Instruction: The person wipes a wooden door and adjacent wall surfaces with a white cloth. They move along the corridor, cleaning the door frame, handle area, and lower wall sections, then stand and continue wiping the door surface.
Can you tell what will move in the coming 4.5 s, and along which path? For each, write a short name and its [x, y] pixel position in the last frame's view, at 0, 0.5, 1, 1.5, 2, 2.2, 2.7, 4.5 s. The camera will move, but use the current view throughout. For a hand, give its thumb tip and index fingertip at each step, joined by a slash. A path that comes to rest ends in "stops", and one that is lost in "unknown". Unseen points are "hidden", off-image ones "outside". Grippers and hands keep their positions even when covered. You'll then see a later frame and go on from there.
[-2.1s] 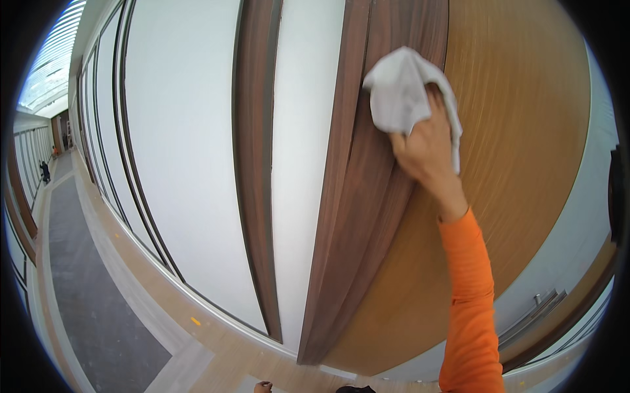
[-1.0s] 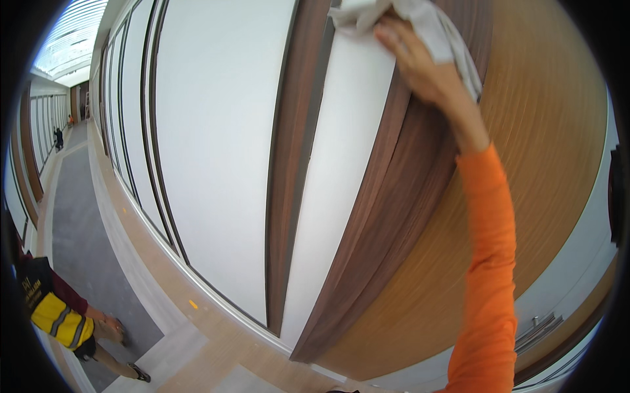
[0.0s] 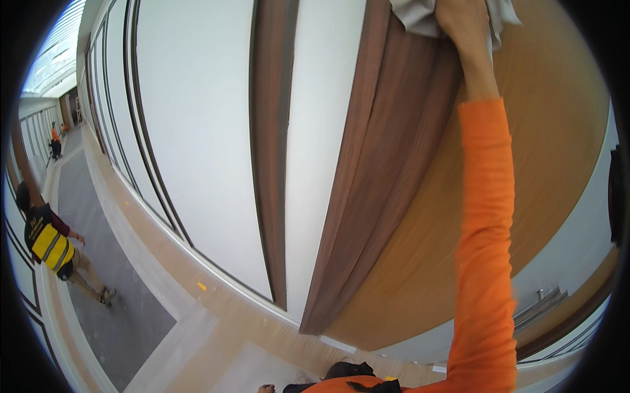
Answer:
white cloth: [428, 15] [366, 241] [329, 291] [347, 191] [327, 298] [332, 293] [411, 256] [429, 345]
left hand: [273, 382]/[272, 382] [278, 380]/[278, 381] [273, 383]/[272, 383] outside outside outside outside outside
right hand: outside [345, 251]/[352, 226] [321, 303]/[320, 291] [340, 184]/[333, 162] [316, 298]/[311, 292] [322, 297]/[314, 290] [386, 258]/[411, 235] [431, 339]/[432, 334]

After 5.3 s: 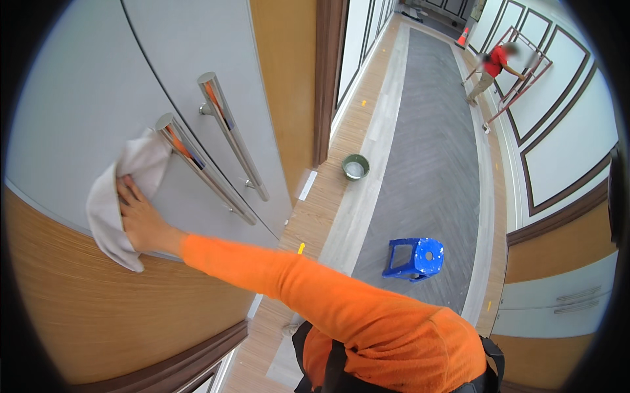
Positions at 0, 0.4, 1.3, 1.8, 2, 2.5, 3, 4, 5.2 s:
white cloth: [120, 192] [198, 239] [138, 240] [218, 277] [220, 289] [166, 300] [217, 219] [203, 213] [246, 256]
left hand: [296, 363]/[295, 361] [284, 356]/[284, 353] [249, 351]/[249, 346] [234, 383]/[236, 379] outside/[240, 388] [231, 375]/[232, 372] [253, 377]/[253, 375] [314, 374]/[313, 374] [325, 379]/[321, 380]
right hand: [120, 234]/[106, 206] [194, 257]/[194, 232] [129, 238]/[134, 216] [211, 272]/[209, 270] [214, 275]/[213, 274] [187, 286]/[186, 283] [201, 222]/[200, 219] [178, 222]/[176, 219] [253, 234]/[247, 237]

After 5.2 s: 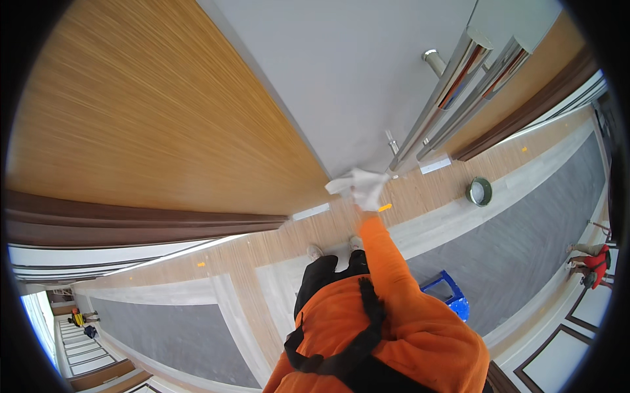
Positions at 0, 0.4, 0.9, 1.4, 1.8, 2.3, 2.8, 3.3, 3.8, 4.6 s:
white cloth: [360, 187] [410, 178] [348, 141] [152, 172] [97, 216] [146, 218] [232, 219] [269, 216] [222, 209] [262, 228]
left hand: [302, 326]/[298, 322] [291, 292]/[291, 289] [304, 306]/[305, 305] [308, 312]/[310, 312] [283, 314]/[286, 312] [252, 301]/[254, 300] [278, 266]/[272, 262] [283, 249]/[277, 245] stops
right hand: [385, 177]/[376, 173] [417, 162]/[409, 164] [334, 126]/[353, 86] [132, 176]/[122, 136] [85, 217]/[74, 195] [140, 218]/[133, 202] [223, 219]/[223, 208] [263, 222]/[258, 214] [223, 217]/[214, 214] [257, 232]/[253, 231]

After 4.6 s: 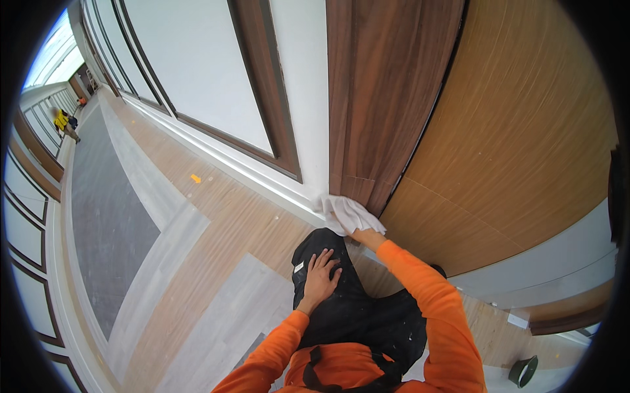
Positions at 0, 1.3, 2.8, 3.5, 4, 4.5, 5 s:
white cloth: [349, 215] [427, 201] [444, 207] [517, 253] [450, 216] [473, 270] [544, 233]
right hand: [337, 212]/[331, 205] [420, 200]/[428, 185] [449, 197]/[462, 185] [515, 234]/[523, 235] [469, 208]/[476, 206] [487, 253]/[490, 253] [544, 223]/[543, 224]

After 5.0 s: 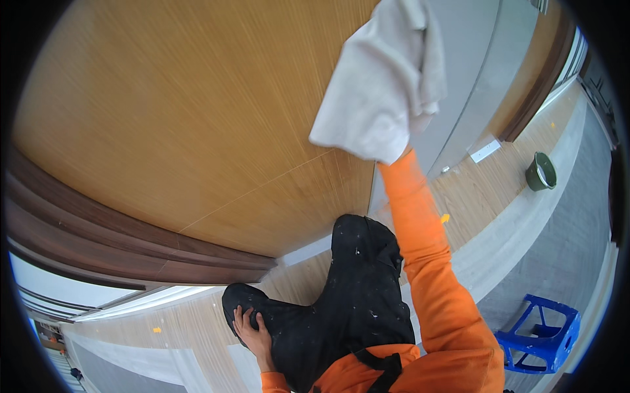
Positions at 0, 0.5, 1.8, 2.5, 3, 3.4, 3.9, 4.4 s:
white cloth: [384, 84] [404, 151] [389, 139] [412, 144] outside [483, 24] outside [439, 139]
right hand: [369, 76]/[369, 77] [406, 135]/[403, 140] [366, 117]/[365, 111] [405, 121]/[403, 116] outside [482, 17]/[479, 15] outside [441, 128]/[437, 128]

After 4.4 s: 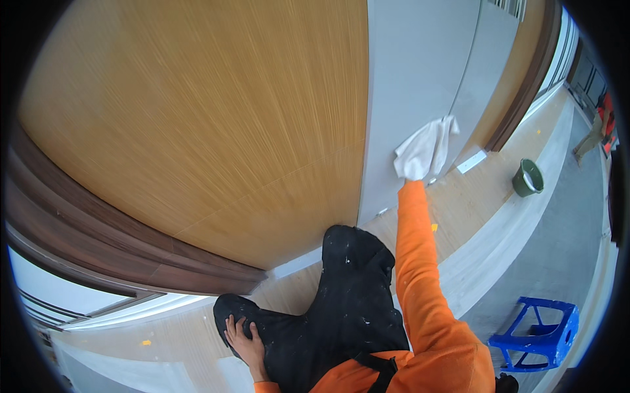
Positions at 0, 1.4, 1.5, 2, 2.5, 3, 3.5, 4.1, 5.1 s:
white cloth: [424, 150] [360, 189] [371, 172] [396, 193] [386, 197] [395, 209] [393, 195] [390, 208] [403, 203]
right hand: [426, 140]/[422, 140] [347, 183]/[351, 180] [353, 171]/[360, 165] [402, 176]/[407, 178] [389, 185]/[387, 186] [396, 195]/[390, 194] [382, 188]/[382, 184] [387, 195]/[394, 191] [402, 184]/[401, 181]

